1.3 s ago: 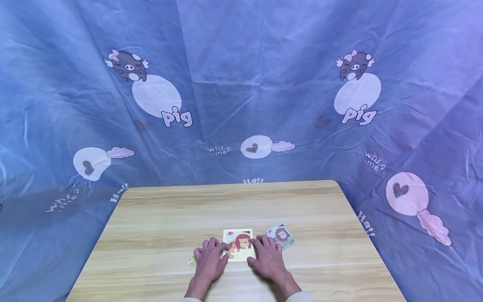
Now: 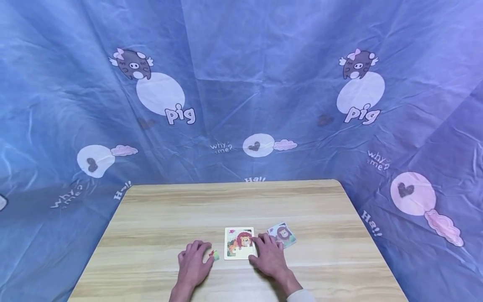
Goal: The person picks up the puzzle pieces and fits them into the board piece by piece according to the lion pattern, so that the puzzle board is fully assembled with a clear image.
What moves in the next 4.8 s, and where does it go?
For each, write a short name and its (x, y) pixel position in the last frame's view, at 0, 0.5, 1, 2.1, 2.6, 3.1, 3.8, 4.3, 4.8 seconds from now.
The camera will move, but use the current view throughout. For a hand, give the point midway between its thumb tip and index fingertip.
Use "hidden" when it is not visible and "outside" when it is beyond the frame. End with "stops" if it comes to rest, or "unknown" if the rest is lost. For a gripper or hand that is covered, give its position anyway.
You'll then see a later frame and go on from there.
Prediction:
orange and green puzzle piece: (194, 253) (194, 253) (194, 253) (198, 262) (201, 262) (209, 260) (226, 259) (235, 256) (240, 255)
left hand: (215, 255) (201, 254) (198, 258) (198, 267) (200, 265) (210, 262) (227, 260) (237, 259) (243, 258)

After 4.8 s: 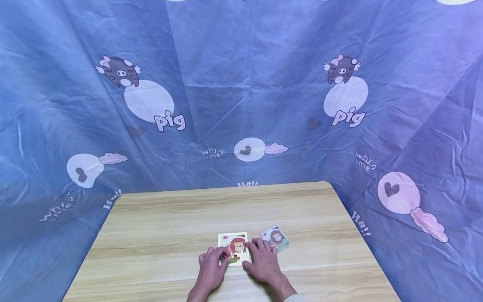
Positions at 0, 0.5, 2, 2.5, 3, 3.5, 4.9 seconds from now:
left hand: (235, 261) (236, 258) (234, 257) (229, 258) (217, 261) (210, 262) (210, 263)

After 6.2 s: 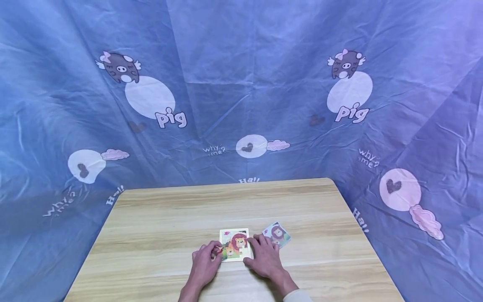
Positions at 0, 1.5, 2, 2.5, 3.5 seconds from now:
green and red puzzle piece: (222, 252) (243, 252) stops
left hand: (226, 254) (247, 253) stops

